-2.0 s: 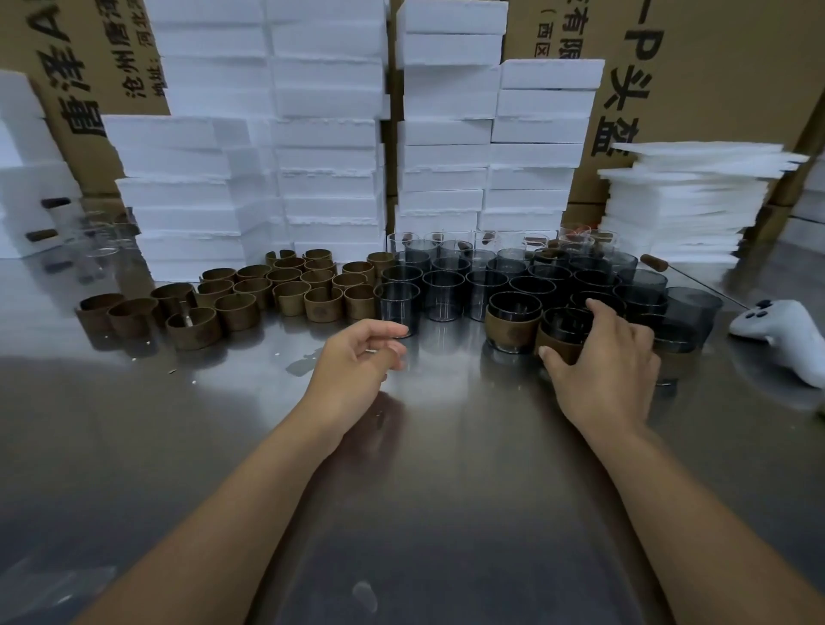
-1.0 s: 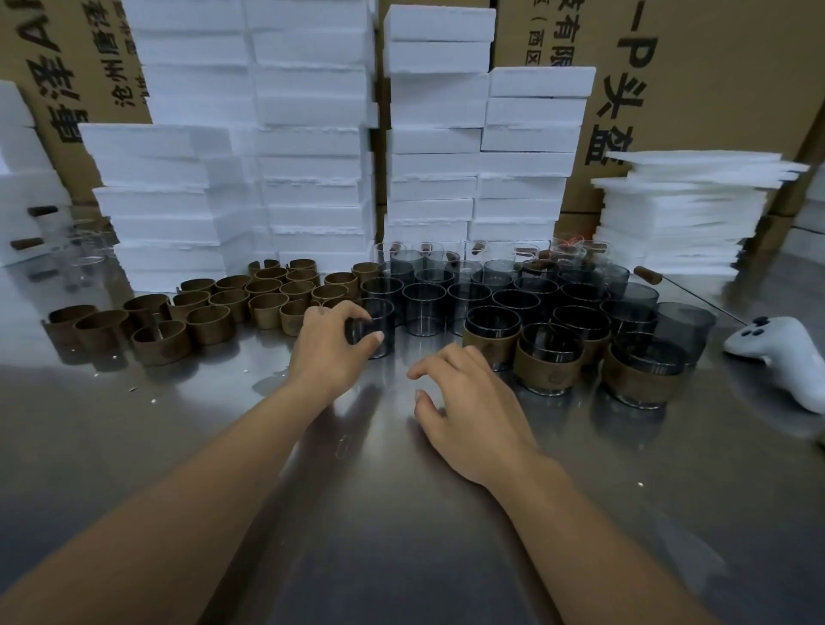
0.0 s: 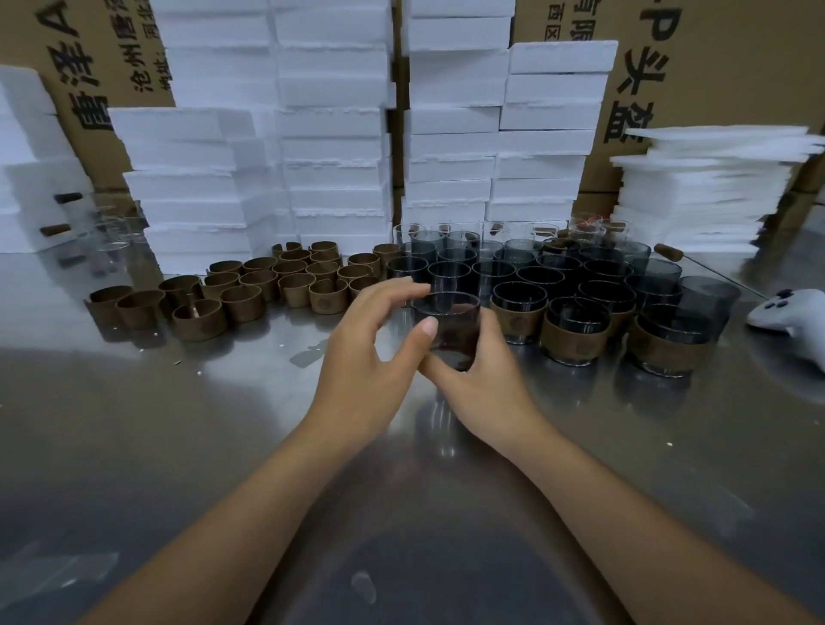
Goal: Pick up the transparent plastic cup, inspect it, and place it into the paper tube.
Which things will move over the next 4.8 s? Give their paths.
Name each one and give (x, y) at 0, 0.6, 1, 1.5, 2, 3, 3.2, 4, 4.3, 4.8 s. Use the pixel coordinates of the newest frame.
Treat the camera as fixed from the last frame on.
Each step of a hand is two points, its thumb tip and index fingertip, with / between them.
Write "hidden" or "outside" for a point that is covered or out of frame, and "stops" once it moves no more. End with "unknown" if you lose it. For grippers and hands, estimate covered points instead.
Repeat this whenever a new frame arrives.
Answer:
smoky transparent cup: (447, 330) (451, 329) (443, 332) (435, 345) (452, 335) (447, 334) (450, 337) (463, 330) (456, 327) (436, 328)
left hand: (432, 319)/(435, 285) (421, 320)/(433, 285) (423, 312)/(432, 276) (451, 322)/(462, 284) (449, 330)/(467, 304) (415, 293)/(439, 276) (443, 308)/(465, 283) (420, 321)/(444, 314) (431, 318)/(428, 280) (446, 339)/(435, 302)
right hand: (408, 347)/(434, 310) (412, 338)/(444, 312) (404, 352)/(433, 313) (393, 371)/(417, 311) (414, 352)/(449, 319) (416, 366)/(443, 311) (406, 364)/(441, 310) (429, 353)/(468, 313) (419, 346)/(453, 311) (402, 358)/(431, 298)

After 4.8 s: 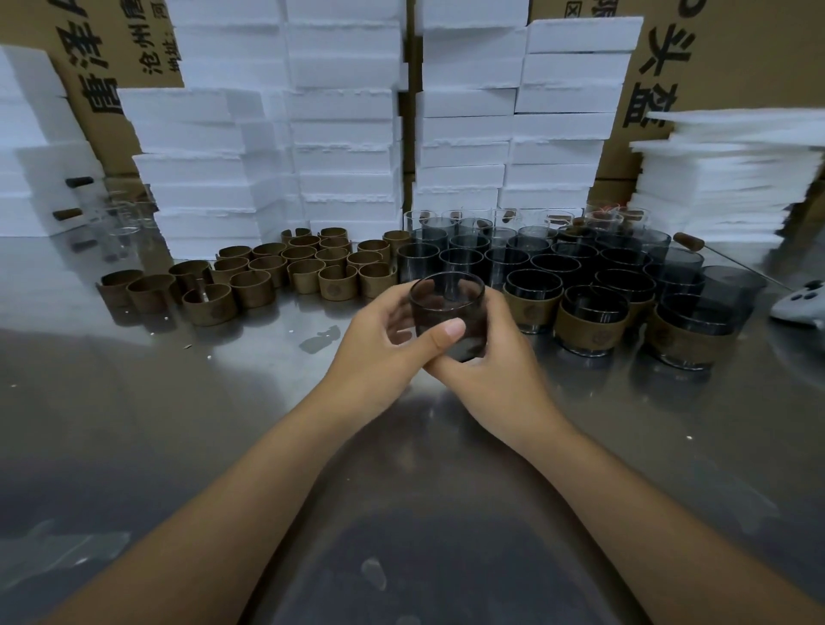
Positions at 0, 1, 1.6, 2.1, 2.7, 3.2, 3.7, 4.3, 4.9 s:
smoky transparent cup: (449, 314) (450, 299) (443, 298) (446, 305) (457, 299) (440, 307) (441, 307) (442, 316) (442, 297)
left hand: (460, 326)/(448, 288) (468, 323)/(452, 274) (458, 322)/(446, 269) (462, 333)/(448, 273) (461, 321)/(455, 276) (456, 324)/(450, 275) (442, 301)/(447, 285) (443, 303)/(451, 315) (421, 279)/(462, 287)
right hand: (413, 345)/(444, 284) (479, 287)/(445, 293) (479, 285)/(409, 330) (475, 299)/(455, 312) (484, 280)/(423, 285) (473, 298)/(419, 336) (472, 275)/(441, 292) (444, 291)/(434, 315) (478, 277)/(448, 291)

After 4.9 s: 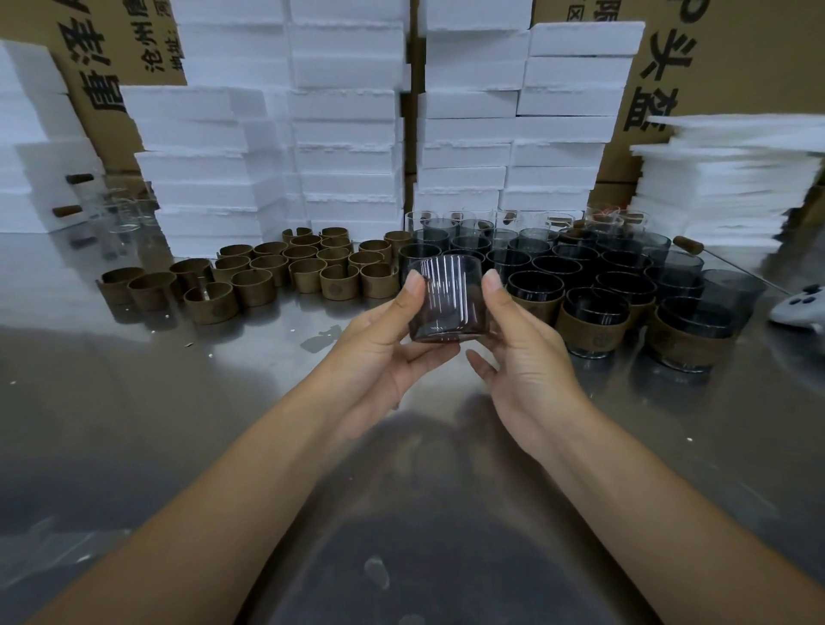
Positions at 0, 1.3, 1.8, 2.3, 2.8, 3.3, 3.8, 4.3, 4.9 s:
left hand: (425, 279)/(466, 288) (442, 299)/(461, 304) (431, 298)/(454, 298) (451, 310)/(446, 300) (430, 299)/(445, 302) (438, 305)/(440, 299) (434, 292)/(436, 278) (464, 327)/(450, 297) (446, 302)/(440, 303)
right hand: (483, 278)/(452, 292) (467, 288)/(437, 298) (473, 285)/(456, 280) (459, 296)/(458, 292) (484, 287)/(455, 300) (466, 294)/(458, 288) (476, 292)/(448, 292) (494, 272)/(441, 306) (448, 307)/(454, 299)

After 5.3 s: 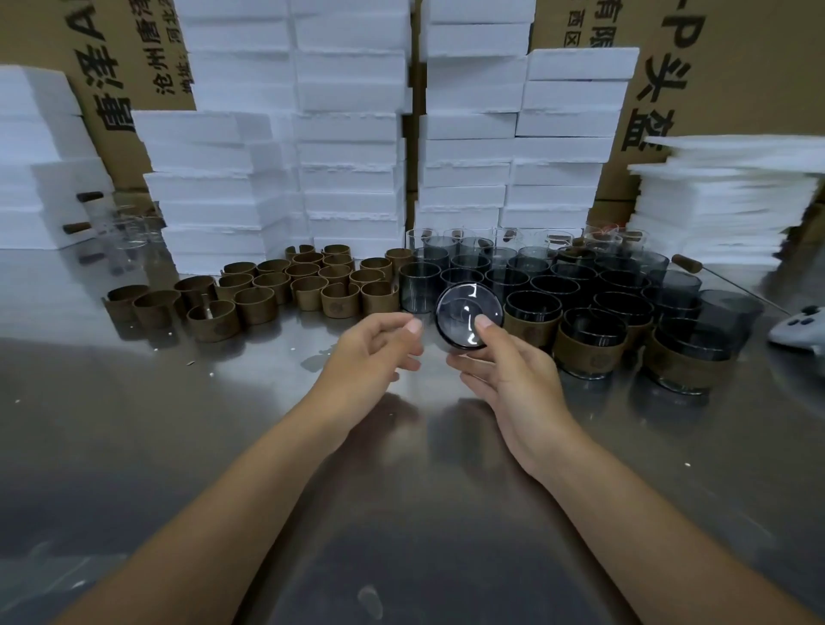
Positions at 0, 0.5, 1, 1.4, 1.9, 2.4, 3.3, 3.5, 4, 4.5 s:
smoky transparent cup: (468, 317) (460, 318) (458, 319) (454, 325) (458, 337) (461, 336) (461, 333) (461, 331) (458, 327) (449, 322)
brown paper tube: (340, 300) (343, 297) (359, 295) (415, 282) (443, 299) (449, 310) (462, 319) (462, 320) (463, 319) (449, 316)
left hand: (421, 318)/(419, 318) (358, 306)/(344, 281) (373, 287)/(375, 305) (409, 298)/(416, 305) (450, 316)/(436, 308) (461, 336)/(438, 267) (456, 324)/(466, 310) (451, 323)/(459, 308) (431, 311)/(451, 306) (422, 311)/(440, 304)
right hand: (473, 320)/(457, 331) (469, 320)/(453, 335) (465, 316)/(456, 337) (463, 313)/(449, 325) (465, 317)/(454, 327) (498, 287)/(440, 301) (466, 316)/(454, 302) (471, 310)/(458, 301) (472, 306)/(458, 309) (482, 300)/(444, 309)

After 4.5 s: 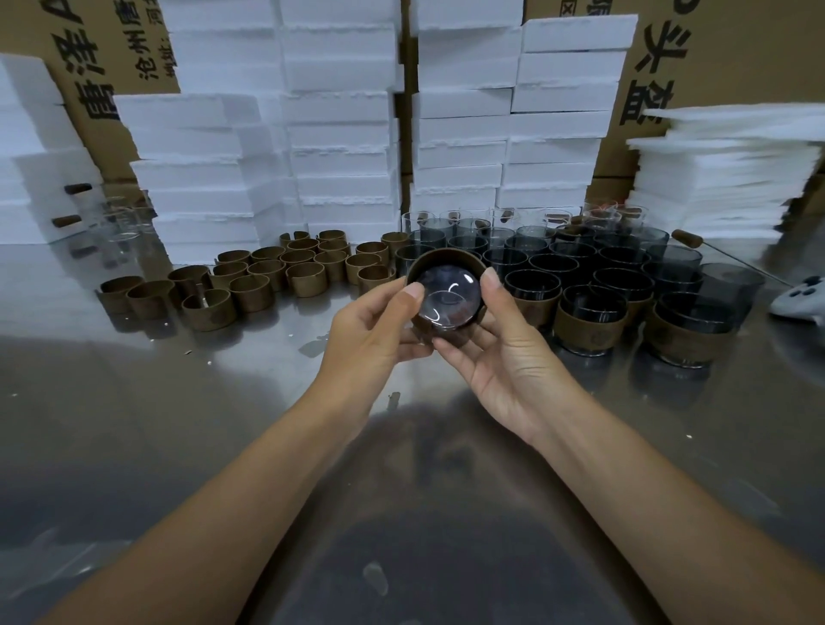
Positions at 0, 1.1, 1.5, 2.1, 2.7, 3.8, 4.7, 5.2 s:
smoky transparent cup: (447, 300) (445, 299) (449, 319) (445, 305) (509, 331) (556, 321) stops
brown paper tube: (447, 294) (445, 305) (436, 314) (445, 309) (509, 342) (556, 333) stops
smoky transparent cup: (461, 264) (461, 264) (461, 264) (461, 264) (461, 264) (461, 264) (448, 285) (434, 306)
left hand: (419, 290)/(438, 283) (421, 316)/(428, 289) (448, 334)/(432, 278) (422, 311)/(423, 292) (426, 328)/(432, 308) (414, 321)/(423, 306) (454, 286)/(443, 279) (437, 303)/(427, 302)
right hand: (480, 276)/(442, 288) (476, 280)/(447, 291) (481, 283)/(429, 300) (446, 293)/(458, 274) (473, 327)/(516, 277) (463, 345)/(450, 334) (466, 343)/(454, 341) (421, 348)/(453, 278)

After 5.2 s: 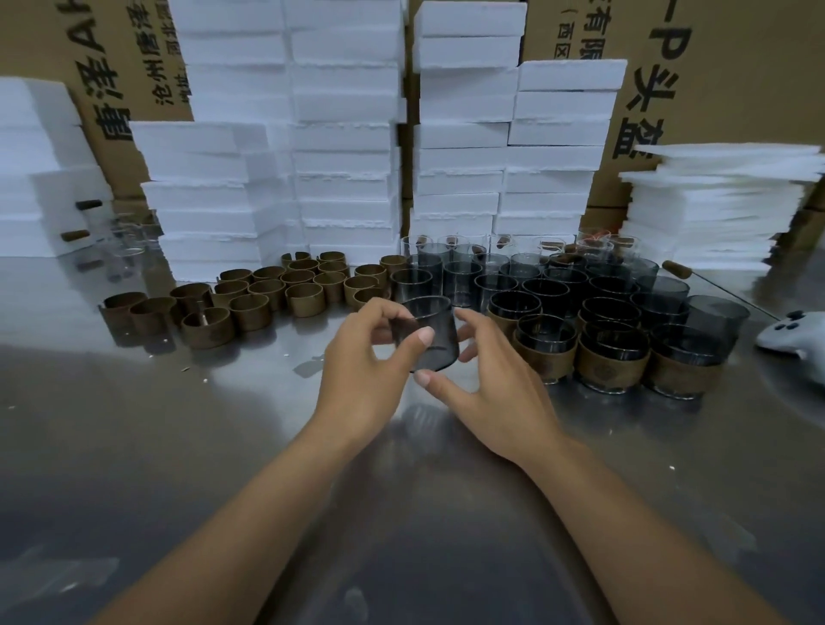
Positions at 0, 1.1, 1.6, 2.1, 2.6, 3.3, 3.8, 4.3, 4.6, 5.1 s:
smoky transparent cup: (424, 332) (453, 338) (451, 341) (445, 353) (453, 359) (465, 340) (450, 350) (457, 355) (465, 350) (469, 343)
left hand: (428, 329)/(418, 329) (429, 328)/(433, 286) (413, 310)/(434, 287) (438, 310)/(460, 284) (467, 336)/(489, 313) (434, 329)/(444, 298) (429, 301)/(440, 278) (458, 325)/(484, 302) (450, 329)/(480, 316) (439, 331)/(449, 306)
right hand: (412, 373)/(445, 305) (422, 348)/(461, 321) (422, 359)/(453, 323) (404, 379)/(436, 323) (417, 373)/(445, 329) (427, 353)/(465, 323) (409, 376)/(442, 326) (409, 367)/(448, 324) (419, 358)/(460, 328) (437, 354)/(473, 330)

